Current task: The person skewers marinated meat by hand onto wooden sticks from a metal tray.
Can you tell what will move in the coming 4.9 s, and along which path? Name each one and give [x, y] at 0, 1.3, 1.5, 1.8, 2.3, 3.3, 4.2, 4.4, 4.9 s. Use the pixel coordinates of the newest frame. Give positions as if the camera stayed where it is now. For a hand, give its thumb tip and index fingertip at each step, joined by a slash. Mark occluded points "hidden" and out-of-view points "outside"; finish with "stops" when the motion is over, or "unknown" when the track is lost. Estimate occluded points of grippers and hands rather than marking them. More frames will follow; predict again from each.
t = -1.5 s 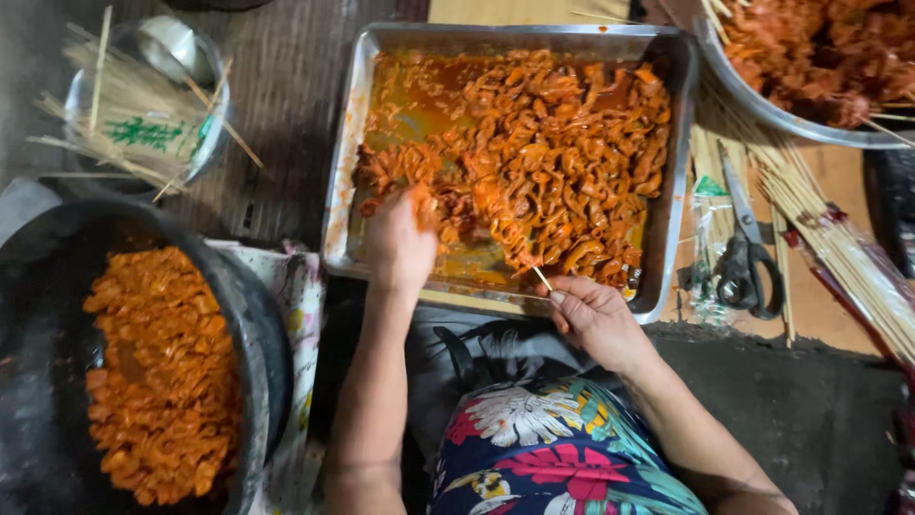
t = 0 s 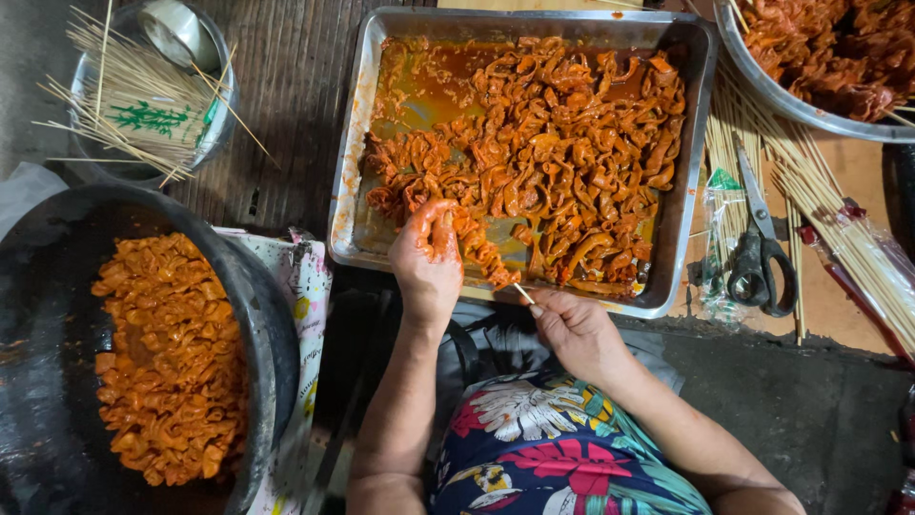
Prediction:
wooden skewer loaded with marinated meat: [483, 257] [574, 202] [842, 119] outside outside hidden hidden hidden hidden
wooden skewer: hidden hidden hidden hidden hidden hidden [717, 129] [677, 250] [582, 263]
bare wooden skewer: hidden hidden hidden hidden hidden hidden [713, 114] [692, 194] [571, 235]
left hand: [448, 222]/[443, 205] [499, 223]/[473, 185] [502, 238]/[490, 209] [497, 247]/[486, 225] [491, 247]/[480, 230] [489, 235]/[477, 219] [515, 210]/[516, 192] [532, 191]/[535, 172] [517, 201]/[521, 182]
right hand: [535, 311]/[521, 306] [639, 303]/[633, 291] [891, 276]/[890, 259] outside outside [822, 219]/[835, 225] [769, 234]/[769, 222] [675, 302]/[660, 294] [606, 310]/[600, 302]

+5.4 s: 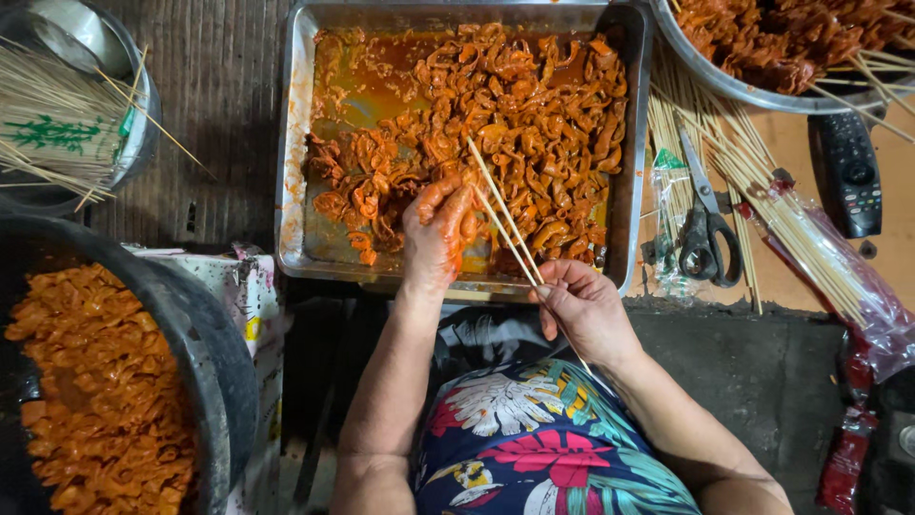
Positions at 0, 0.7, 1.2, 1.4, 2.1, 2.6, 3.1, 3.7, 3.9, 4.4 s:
wooden skewer: [525, 267] [513, 269] [535, 260] [539, 261] [533, 262] [501, 271] [487, 284] [480, 290] [486, 282] [486, 284]
bare wooden skewer: [506, 215] [490, 218] [517, 208] [521, 210] [511, 207] [471, 220] [456, 232] [438, 212] [444, 205] [454, 207]
piece of orange marinated meat: hidden hidden hidden hidden [396, 130] [400, 178] [394, 209] [411, 224] [422, 234] [447, 259]
left hand: [464, 192]/[466, 176] [464, 249]/[465, 233] [400, 180]/[404, 150] [403, 177]/[410, 149] [398, 143]/[401, 125] [380, 166]/[384, 154] [390, 195]/[389, 178] [406, 212]/[409, 199] [384, 218]/[384, 198] [423, 241]/[469, 232]
right hand: [546, 286]/[539, 276] [531, 285]/[524, 279] [555, 279]/[550, 270] [560, 279]/[555, 271] [553, 280]/[548, 270] [525, 286]/[517, 275] [510, 294]/[500, 284] [486, 283]/[479, 275] [493, 275]/[484, 266] [493, 282]/[487, 277]

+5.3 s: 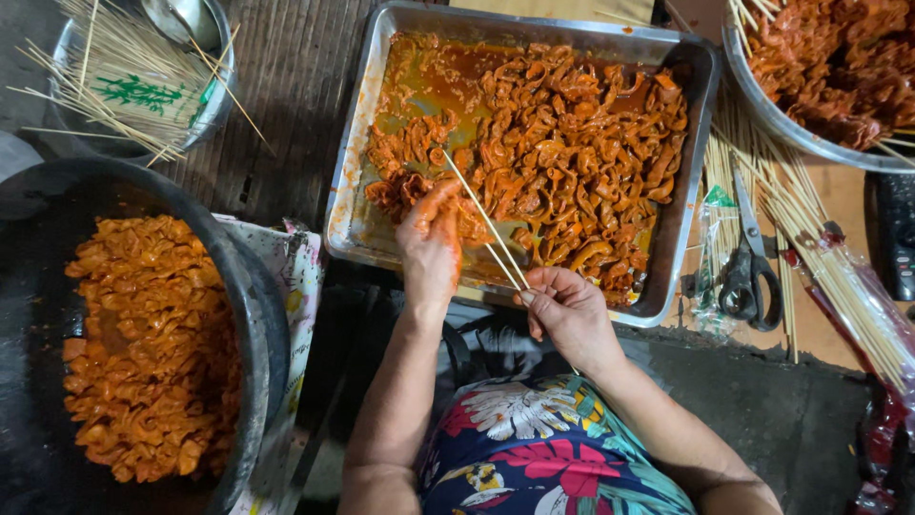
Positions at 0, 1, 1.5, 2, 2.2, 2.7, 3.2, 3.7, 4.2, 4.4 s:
wooden skewer: [519, 290] [510, 282] [534, 275] [648, 216] [655, 216] [608, 227] [615, 227] [603, 227] [573, 239] [573, 241]
bare wooden skewer: [486, 220] [482, 223] [521, 229] [685, 199] [692, 204] [635, 212] [644, 213] [629, 214] [594, 223] [590, 224]
piece of orange marinated meat: [466, 222] [467, 227] [495, 226] [649, 235] [655, 237] [610, 244] [618, 244] [606, 248] [579, 257] [579, 259]
left hand: [451, 204]/[455, 186] [454, 223]/[461, 206] [502, 217]/[503, 199] [575, 162]/[590, 141] [552, 154]/[563, 148] [521, 187]/[523, 173] [526, 211]/[547, 184] [552, 183]/[556, 165] [538, 175]/[539, 149] [541, 183]/[550, 149]
right hand: [528, 295]/[526, 285] [526, 295]/[523, 287] [553, 300]/[550, 296] [659, 285]/[670, 291] [663, 286]/[676, 291] [627, 290]/[639, 295] [631, 292]/[644, 295] [624, 295]/[637, 302] [602, 306]/[613, 301] [602, 305]/[613, 301]

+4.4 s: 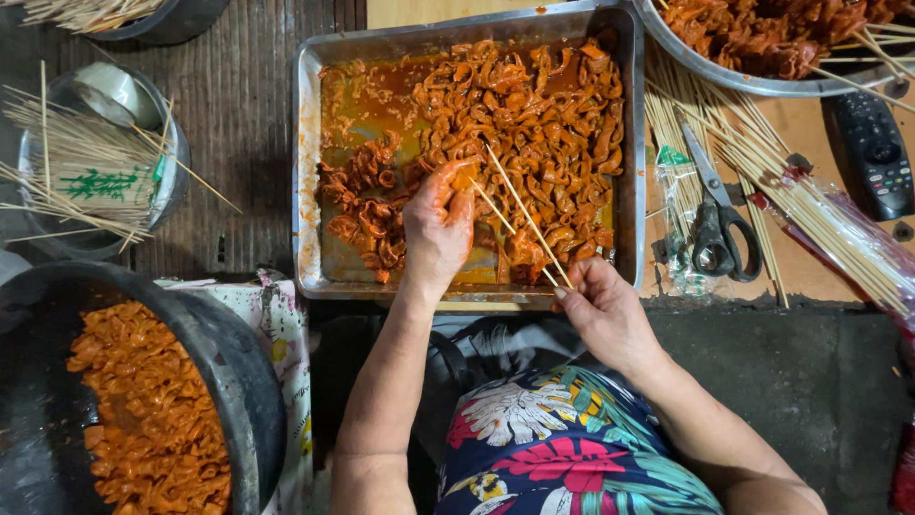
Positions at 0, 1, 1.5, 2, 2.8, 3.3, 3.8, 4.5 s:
wooden skewer: [518, 237] [486, 237] [476, 259] [469, 271] [453, 271] [468, 282] [460, 269] [461, 278]
bare wooden skewer: [529, 217] [502, 221] [487, 242] [477, 253] [465, 250] [469, 255] [468, 244] [459, 254]
piece of orange marinated meat: [528, 253] [495, 251] [488, 268] [480, 280] [468, 283] [478, 287] [473, 280] [467, 283]
left hand: [467, 193]/[464, 160] [404, 249]/[410, 228] [421, 237]/[426, 221] [389, 213]/[391, 204] [386, 248]/[381, 221] [385, 270]/[395, 238] [364, 246]/[377, 223] [377, 238]/[377, 222]
right hand: [561, 293]/[569, 286] [531, 293]/[538, 294] [526, 309]/[530, 309] [520, 315]/[525, 315] [510, 314]/[519, 313] [525, 313]/[531, 311] [516, 306]/[519, 302] [510, 311]/[516, 306]

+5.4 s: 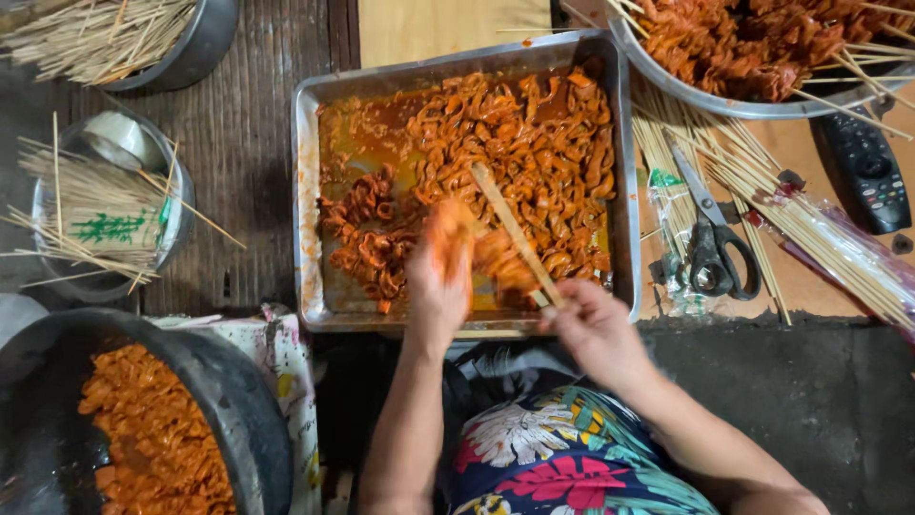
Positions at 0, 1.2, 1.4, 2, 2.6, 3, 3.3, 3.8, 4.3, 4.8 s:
wooden skewer: [503, 260] [629, 235] [605, 223] [486, 253] [486, 265] [487, 255] [484, 262] [505, 236] [506, 238] [472, 278]
bare wooden skewer: [518, 236] [658, 222] [631, 206] [504, 235] [493, 243] [501, 235] [497, 237] [527, 217] [529, 214] [487, 253]
left hand: [464, 238]/[456, 212] [542, 186]/[545, 185] [530, 188]/[534, 186] [428, 224]/[424, 204] [433, 237]/[422, 220] [443, 263]/[432, 247] [447, 281]/[435, 258] [374, 256]/[372, 239] [387, 208]/[387, 195] [383, 232]/[378, 216]
right hand: [554, 310]/[551, 301] [655, 303]/[656, 298] [635, 291]/[636, 287] [542, 306]/[540, 305] [536, 309]/[533, 310] [538, 303]/[537, 307] [538, 301]/[537, 309] [559, 292]/[557, 287] [563, 295]/[560, 293] [534, 317]/[531, 322]

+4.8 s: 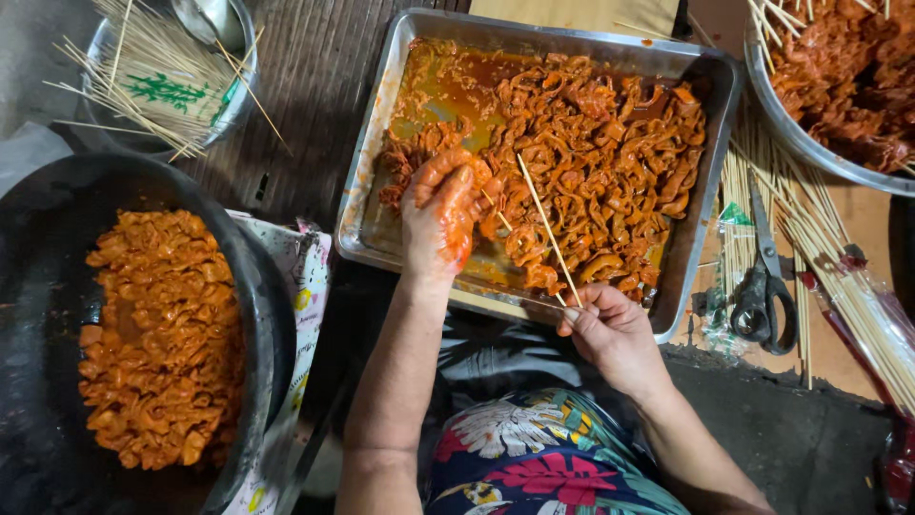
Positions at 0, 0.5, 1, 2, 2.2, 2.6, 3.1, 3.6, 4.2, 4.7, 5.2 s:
wooden skewer: [525, 250] [503, 244] [506, 242] [497, 250] [494, 252] [494, 260] [491, 256] [476, 246] [483, 240] [520, 246] outside
bare wooden skewer: [549, 232] [526, 219] [531, 221] [522, 236] [518, 238] [510, 244] [508, 238] [497, 227] [523, 218] [552, 242] outside
left hand: [461, 173]/[462, 155] [471, 195]/[471, 180] [469, 221]/[484, 227] [448, 203]/[455, 186] [445, 208]/[455, 192] [441, 215]/[456, 194] [445, 220]/[460, 203] [427, 204]/[434, 179] [488, 214]/[480, 208] [507, 225]/[499, 206] [514, 246]/[502, 221]
right hand: [573, 309]/[569, 312] [548, 295]/[545, 297] [545, 297]/[543, 302] [539, 310]/[536, 311] [540, 309]/[537, 310] [545, 312]/[541, 308] [539, 310]/[535, 309] [526, 298]/[521, 299] [512, 295]/[517, 296] [570, 321]/[561, 322] outside

